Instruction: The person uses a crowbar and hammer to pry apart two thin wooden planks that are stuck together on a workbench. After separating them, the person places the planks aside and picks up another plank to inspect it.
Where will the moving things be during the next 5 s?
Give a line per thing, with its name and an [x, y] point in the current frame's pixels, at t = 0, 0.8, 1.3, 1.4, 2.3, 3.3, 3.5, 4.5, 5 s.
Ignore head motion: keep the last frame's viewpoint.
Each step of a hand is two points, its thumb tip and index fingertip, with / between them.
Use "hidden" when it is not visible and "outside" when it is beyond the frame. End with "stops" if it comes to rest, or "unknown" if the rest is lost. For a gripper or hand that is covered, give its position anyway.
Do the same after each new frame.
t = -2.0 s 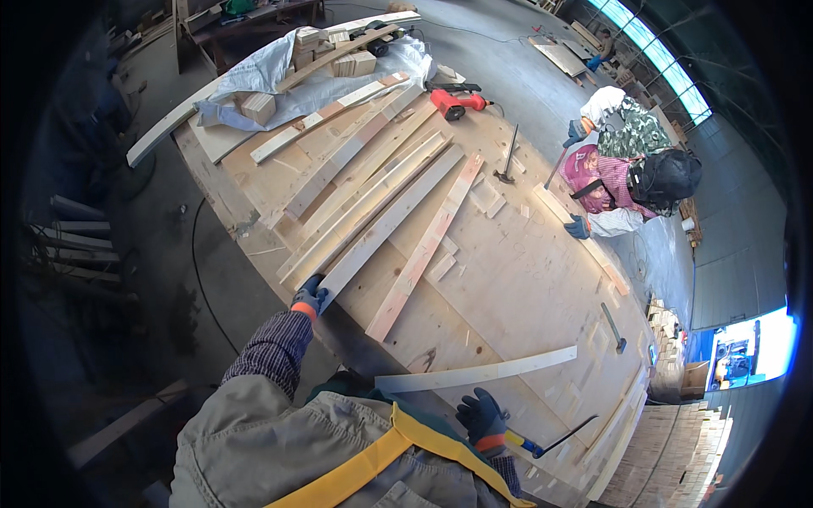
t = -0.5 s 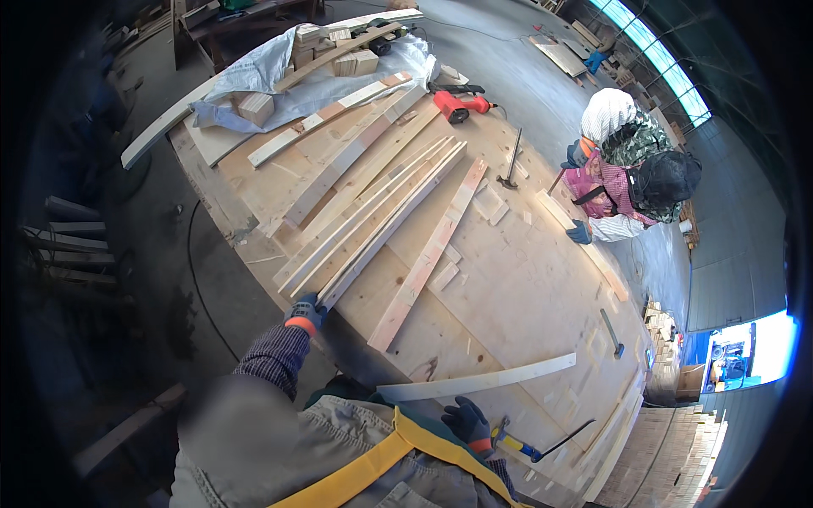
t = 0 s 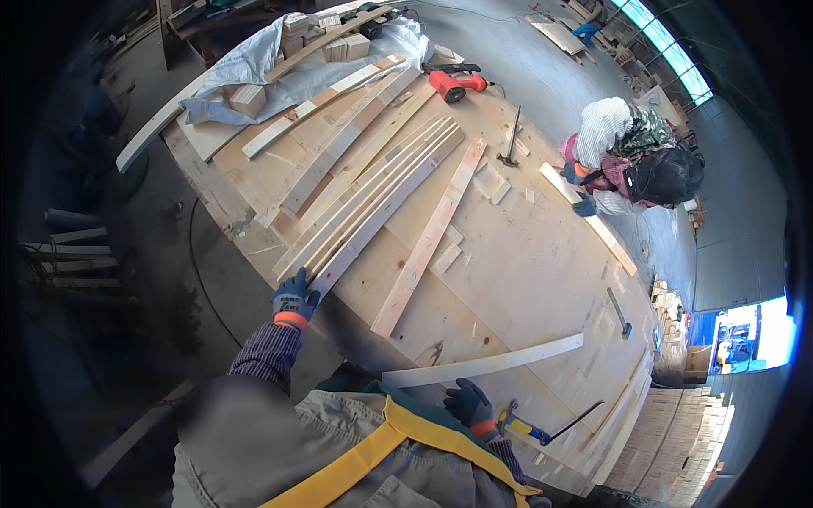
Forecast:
pale wooden plank with nails: [489, 364] [499, 364] [518, 370] [526, 374] [543, 390] [558, 342] [558, 339] [551, 327] [553, 328]
claw hammer with yellow and blue handle: [522, 427] [522, 427] [522, 427] [522, 427] [522, 427] [520, 425] [514, 426] [514, 336] [513, 340]
left hand: [316, 296]/[302, 271] [381, 396]/[381, 359] [386, 398]/[380, 371] [389, 402]/[383, 375] [400, 399]/[391, 373] [474, 321]/[479, 298] [472, 319]/[482, 293] [476, 321]/[483, 300] [473, 321]/[481, 300]
right hand: [465, 387]/[459, 380] [478, 421]/[472, 416] [496, 442]/[491, 439] [491, 439]/[487, 435] [474, 423]/[470, 420] [507, 435]/[518, 423] [504, 437]/[510, 427] [493, 365]/[495, 365] [487, 361]/[490, 361]

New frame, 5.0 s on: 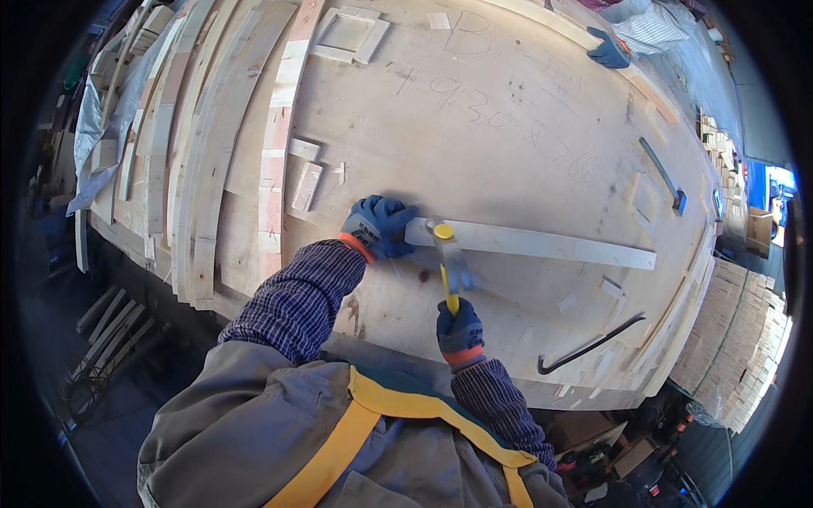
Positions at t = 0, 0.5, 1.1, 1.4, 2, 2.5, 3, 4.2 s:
pale wooden plank with nails: [533, 244] [528, 242] [528, 242] [529, 241] [522, 233] [509, 231] [511, 231] [519, 230]
claw hammer with yellow and blue handle: [450, 287] [533, 313] [495, 296] [497, 296] [542, 326] [528, 293] [535, 300] [582, 288]
left hand: [407, 247]/[413, 211] [402, 242]/[409, 209] [402, 242]/[410, 208] [398, 241]/[405, 208] [405, 241]/[419, 196] [433, 235]/[442, 198] [435, 232]/[446, 198] [428, 229]/[442, 196]
right hand: [439, 304]/[448, 299] [500, 328]/[496, 324] [482, 312]/[483, 313] [479, 310]/[485, 311] [511, 330]/[500, 330] [498, 301]/[486, 303] [497, 303]/[496, 302] [554, 292]/[545, 297]

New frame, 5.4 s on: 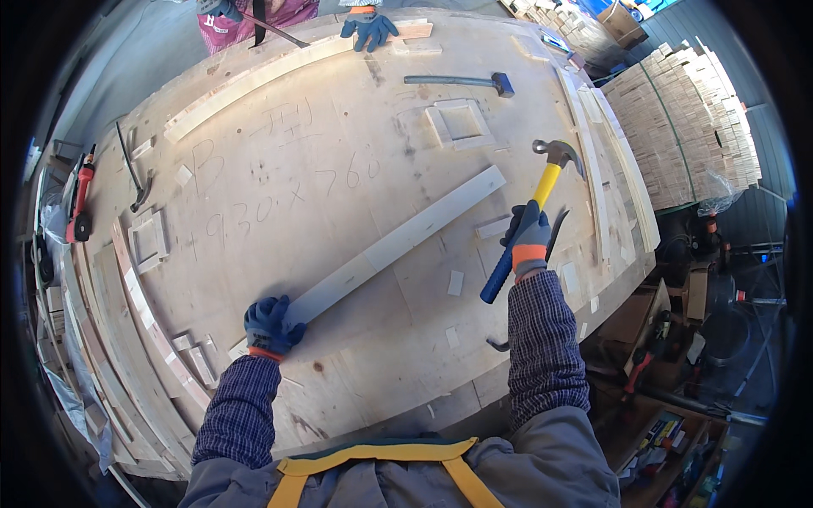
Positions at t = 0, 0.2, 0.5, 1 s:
claw hammer with yellow and blue handle: [541, 197] [505, 222] [498, 220] [429, 368]
right hand: [520, 209]/[508, 219] [500, 222]/[497, 234] [495, 221]/[492, 232] [430, 387]/[442, 380]

